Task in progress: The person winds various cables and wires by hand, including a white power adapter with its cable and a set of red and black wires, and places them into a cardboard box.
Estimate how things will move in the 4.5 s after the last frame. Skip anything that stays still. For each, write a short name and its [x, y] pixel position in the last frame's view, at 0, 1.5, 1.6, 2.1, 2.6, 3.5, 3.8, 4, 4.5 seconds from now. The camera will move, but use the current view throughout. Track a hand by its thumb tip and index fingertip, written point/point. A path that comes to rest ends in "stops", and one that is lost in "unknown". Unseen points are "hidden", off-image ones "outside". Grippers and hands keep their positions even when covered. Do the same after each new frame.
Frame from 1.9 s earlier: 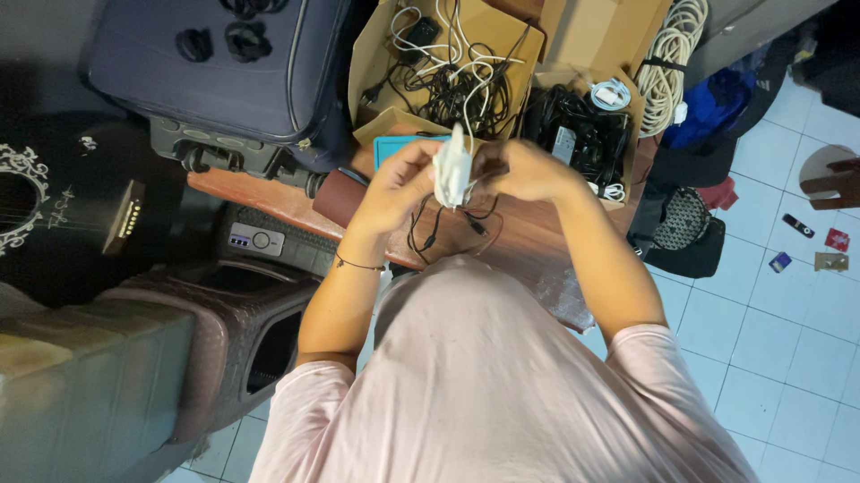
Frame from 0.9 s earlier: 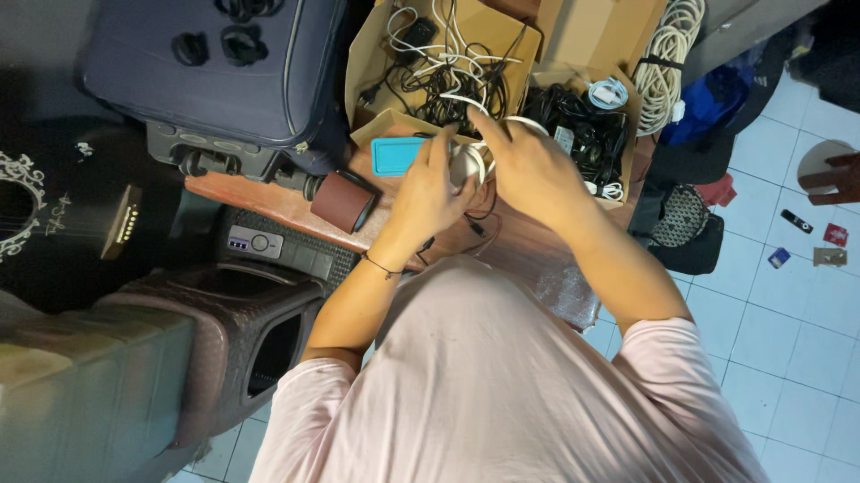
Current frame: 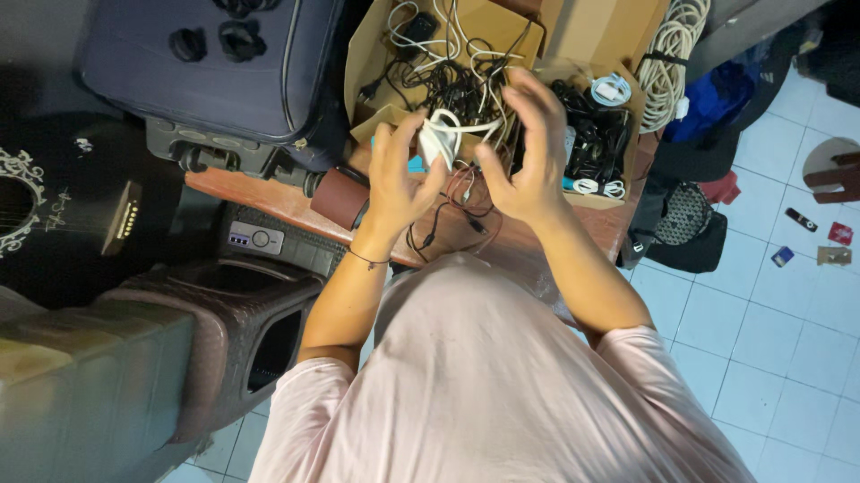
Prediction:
white power adapter with cable: [438, 141] [440, 133] [436, 131] [454, 189] [441, 140] [465, 190] [464, 173] [457, 167] [469, 170]
left hand: [437, 156]/[419, 114] [435, 142]/[424, 104] [431, 133]/[419, 96] [445, 191]/[461, 162] [436, 145]/[424, 106] [460, 196]/[473, 154] [455, 183]/[461, 136] [448, 176]/[451, 133] [462, 183]/[461, 143]
right hand: [488, 146]/[505, 113] [469, 184]/[457, 183] [464, 195]/[453, 201] [486, 156]/[492, 146] [479, 172]/[469, 158] [488, 135]/[506, 126] [489, 147]/[483, 133] [504, 164]/[496, 145] [486, 157]/[488, 152]

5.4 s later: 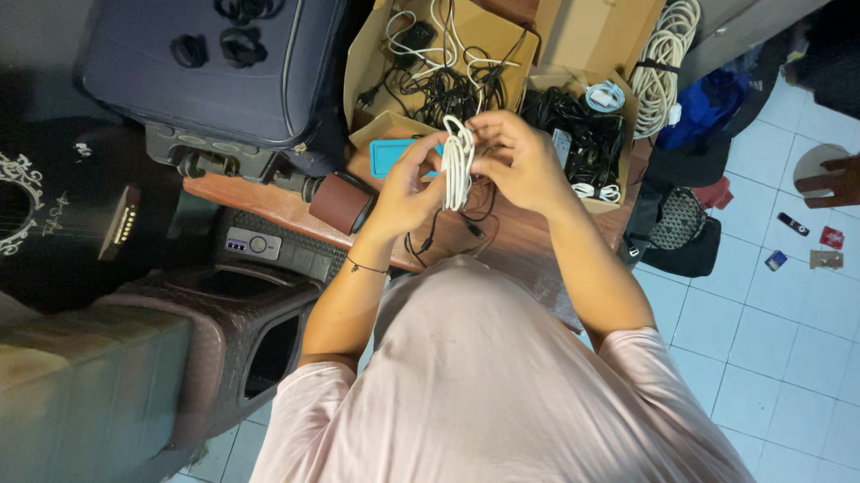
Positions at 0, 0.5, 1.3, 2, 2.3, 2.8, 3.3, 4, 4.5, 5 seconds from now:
white power adapter with cable: [457, 164] [453, 166] [459, 165] [455, 179] [454, 184] [468, 166] [464, 152] [464, 145] [468, 144] [477, 145]
left hand: [452, 177]/[450, 137] [450, 179]/[448, 139] [452, 170]/[443, 136] [447, 179]/[451, 145] [435, 185]/[455, 147] [466, 169]/[455, 134] [470, 165]/[446, 132] [471, 156]/[442, 129] [474, 156]/[448, 129] [478, 163]/[458, 135]
right hand: [473, 161]/[472, 123] [476, 164]/[483, 139] [451, 210]/[456, 159] [482, 206]/[481, 194] [482, 209]/[482, 202] [482, 188]/[489, 180] [487, 173]/[488, 167] [479, 178]/[488, 167] [481, 177]/[486, 163] [486, 177]/[497, 163]

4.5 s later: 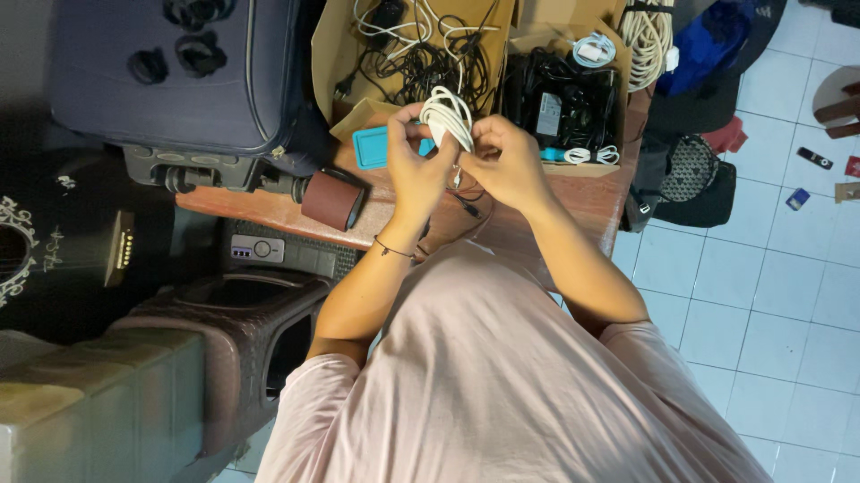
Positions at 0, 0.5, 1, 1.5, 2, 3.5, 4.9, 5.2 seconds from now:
white power adapter with cable: [447, 119] [457, 119] [473, 160] [536, 133] [517, 124] [500, 120] hidden [504, 164]
red and black wires with connectors: hidden hidden hidden [455, 155] [455, 155] [455, 155] [448, 122] [452, 117]
left hand: [455, 132]/[425, 106] [460, 138]/[435, 111] [463, 174]/[451, 156] [463, 191]/[464, 179] [448, 178]/[449, 169] [427, 182]/[432, 175] [455, 156]/[439, 105] [426, 143]/[432, 147]
right hand: [466, 153]/[469, 137] [470, 152]/[480, 137] [471, 186]/[488, 161] [522, 148]/[547, 131] [513, 141]/[536, 118] [514, 137]/[507, 122] [456, 118]/[449, 109] [493, 94]/[489, 91]

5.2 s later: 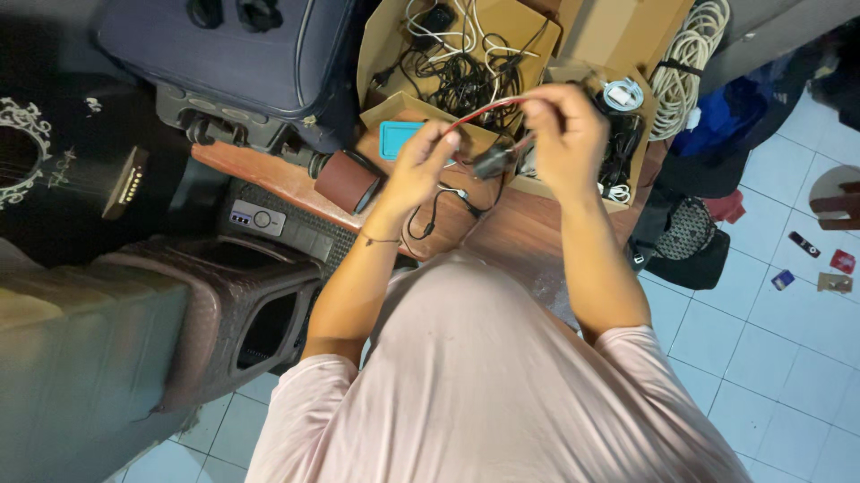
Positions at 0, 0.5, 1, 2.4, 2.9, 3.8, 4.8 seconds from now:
red and black wires with connectors: [486, 118] [486, 114] [425, 134] [456, 136] [451, 127] [462, 160] [446, 145]
left hand: [458, 137]/[462, 143] [440, 90]/[458, 103] [341, 62]/[365, 56] [450, 101]/[456, 109] [458, 113]/[467, 116] [465, 158]/[476, 145] [447, 124]/[458, 135]
right hand: [532, 100]/[529, 97] [478, 150]/[477, 142] [466, 167]/[459, 176] [457, 163]/[466, 137] [464, 156]/[464, 140] [472, 150]/[471, 141] [459, 156]/[471, 152]

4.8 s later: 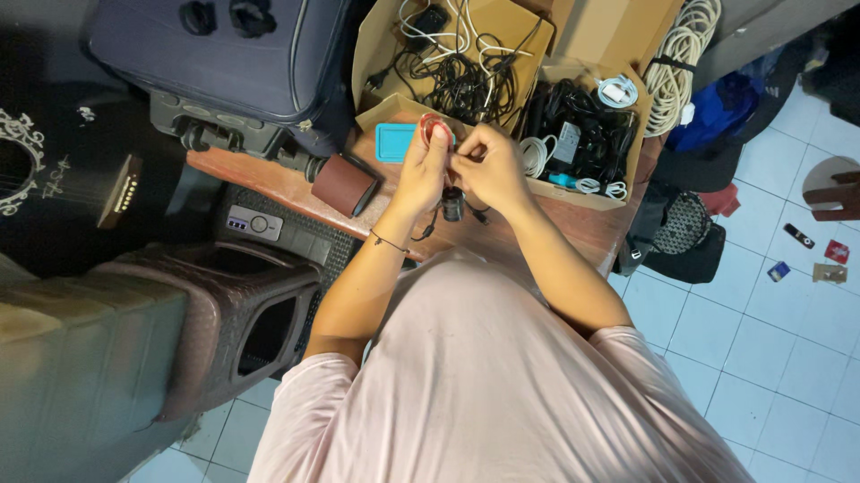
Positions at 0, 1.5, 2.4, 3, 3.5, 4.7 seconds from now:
red and black wires with connectors: [438, 148] [456, 190] [443, 161] [410, 175] [452, 171] [445, 173]
left hand: [439, 128]/[450, 138] [476, 197]/[481, 187] [432, 122]/[436, 133] [414, 108]/[416, 123] [469, 170]/[467, 169] [454, 162]/[464, 165]
right hand: [451, 159]/[463, 155] [467, 162]/[469, 152] [459, 169]/[466, 151] [455, 222]/[447, 214] [476, 148]/[472, 138] [448, 197]/[458, 181]

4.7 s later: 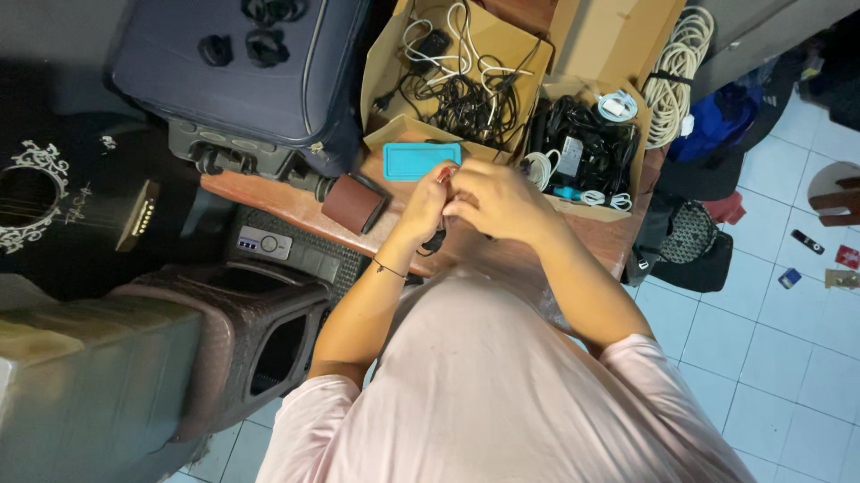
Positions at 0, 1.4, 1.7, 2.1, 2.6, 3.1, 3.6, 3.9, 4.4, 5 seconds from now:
red and black wires with connectors: [443, 188] [416, 178] [403, 184] [403, 165] [450, 216] [459, 201] [466, 158] [448, 150] [333, 121] [238, 42]
left hand: [452, 177]/[462, 180] [395, 142]/[415, 146] [366, 131]/[383, 148] [421, 147]/[417, 152] [431, 171]/[474, 188] [470, 224]/[453, 152] [457, 180]/[444, 170] [443, 167]/[439, 159] [346, 145]/[354, 144] [255, 37]/[250, 36]
right hand: [447, 211]/[456, 195] [452, 209]/[440, 183] [452, 221]/[444, 199] [469, 249]/[454, 229] [451, 201]/[453, 165] [446, 219]/[445, 194] [447, 156]/[455, 149] [434, 152]/[439, 144] [339, 89]/[320, 72] [275, 26]/[259, 21]

